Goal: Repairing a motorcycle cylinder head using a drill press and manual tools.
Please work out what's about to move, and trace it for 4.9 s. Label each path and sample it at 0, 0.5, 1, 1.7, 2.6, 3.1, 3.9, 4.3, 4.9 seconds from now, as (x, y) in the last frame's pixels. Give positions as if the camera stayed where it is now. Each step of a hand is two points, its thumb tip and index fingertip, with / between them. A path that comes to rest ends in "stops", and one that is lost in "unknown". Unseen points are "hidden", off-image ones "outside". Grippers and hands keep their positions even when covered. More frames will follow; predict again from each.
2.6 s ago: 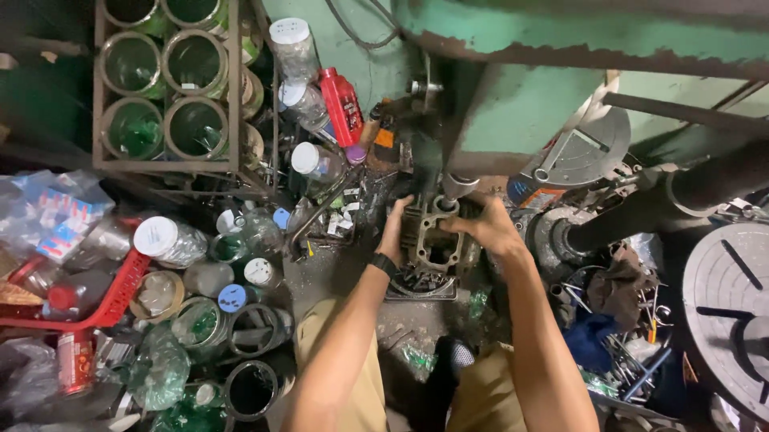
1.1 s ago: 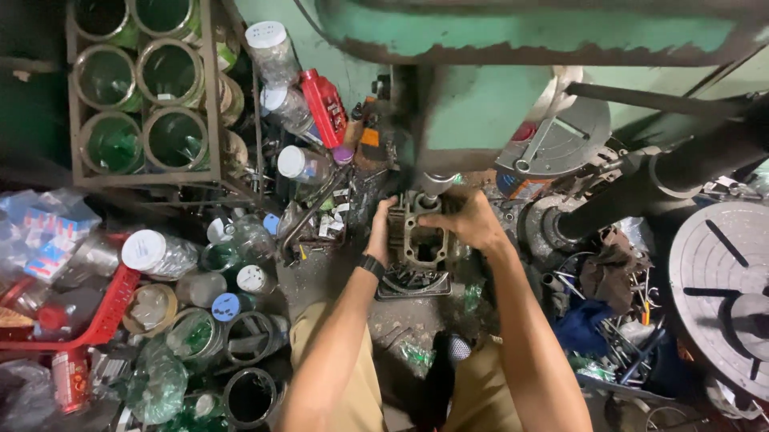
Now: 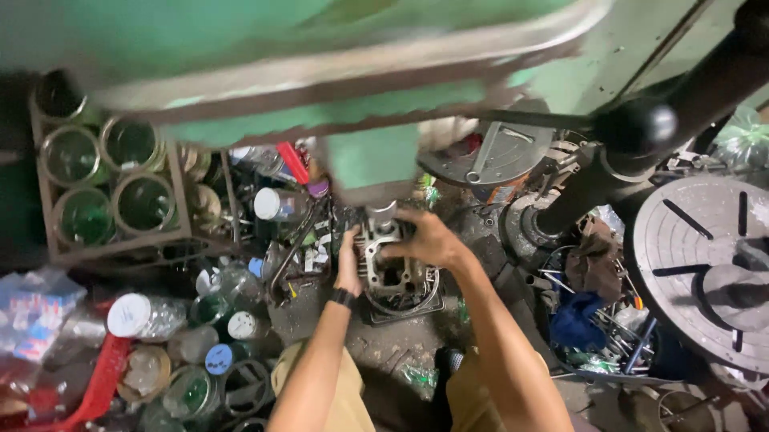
metal motorcycle cylinder head: (389, 258) (398, 252) (402, 255) (405, 251) (389, 246) (395, 251) (387, 250) stops
left hand: (353, 228)/(369, 228) (414, 170)/(423, 135) (452, 152)/(454, 119) (445, 148)/(442, 135) (353, 213)/(378, 216) (357, 218)/(383, 218) (354, 219)/(383, 221) (356, 218)/(381, 222) (329, 212)/(325, 215)
right hand: (384, 254)/(384, 213) (393, 245)/(390, 209) (395, 246)/(397, 218) (393, 241)/(395, 210) (384, 237)/(382, 208) (388, 241)/(388, 219) (385, 242)/(384, 215) stops

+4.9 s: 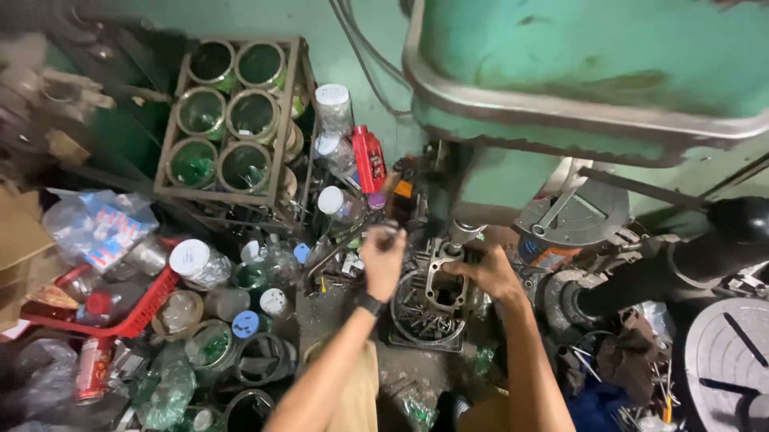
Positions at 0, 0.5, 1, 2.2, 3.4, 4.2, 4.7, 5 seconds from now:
metal motorcycle cylinder head: (446, 281) (444, 282) (434, 278) (458, 273) (479, 271) (447, 317) (440, 320) (448, 353)
long steel wrench: (559, 204) (559, 204) (559, 204) (537, 283) (427, 185) (592, 199) (579, 207) (579, 207)
left hand: (405, 229)/(400, 231) (439, 107)/(438, 74) (406, 248)/(424, 255) (430, 250)/(438, 254) (437, 268)/(437, 263) (421, 282)/(429, 289) (354, 354)/(370, 324) (427, 332)/(427, 283)
right hand: (447, 268)/(453, 245) (446, 270)/(456, 241) (508, 229)/(520, 229) (537, 341)/(523, 349) (420, 172)/(397, 161) (596, 225)/(601, 222) (448, 359)/(476, 315) (475, 346)/(446, 329)

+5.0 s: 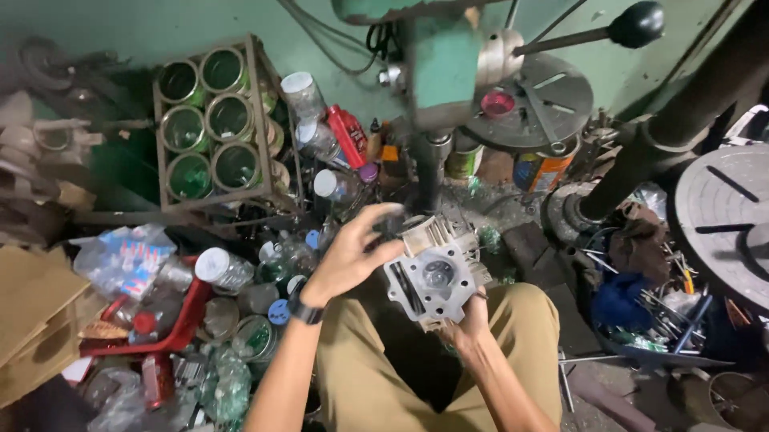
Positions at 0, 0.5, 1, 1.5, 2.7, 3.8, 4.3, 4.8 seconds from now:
metal motorcycle cylinder head: (435, 271) (418, 285) (398, 284) (375, 298) (377, 303) (358, 309) (330, 307) (305, 305)
dark blue cloth: (621, 301) (621, 301) (621, 301) (621, 301) (621, 301) (621, 301) (621, 301) (598, 293)
left hand: (399, 244)/(394, 206) (403, 264)/(406, 238) (365, 275)/(367, 261) (341, 299)/(344, 291) (341, 307)/(335, 293) (313, 313)/(324, 298) unknown
right hand: (466, 267)/(436, 259) (454, 272)/(427, 268) (460, 269)/(449, 268) (521, 265)/(532, 247) (425, 296)/(412, 276) (545, 162)/(548, 153) (531, 238)/(542, 221) (589, 284)/(597, 279)

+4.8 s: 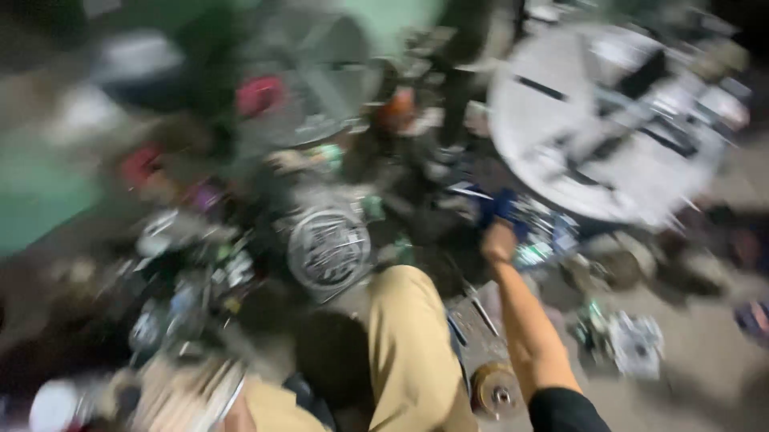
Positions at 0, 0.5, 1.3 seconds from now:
metal motorcycle cylinder head: (180, 396) (169, 379) (110, 422)
dark blue cloth: (501, 212) (504, 223) (283, 336)
left hand: (172, 414)/(199, 377) outside/(148, 379) outside/(83, 427)
right hand: (492, 206)/(498, 198) (479, 221)/(481, 215) (294, 345)/(299, 326)

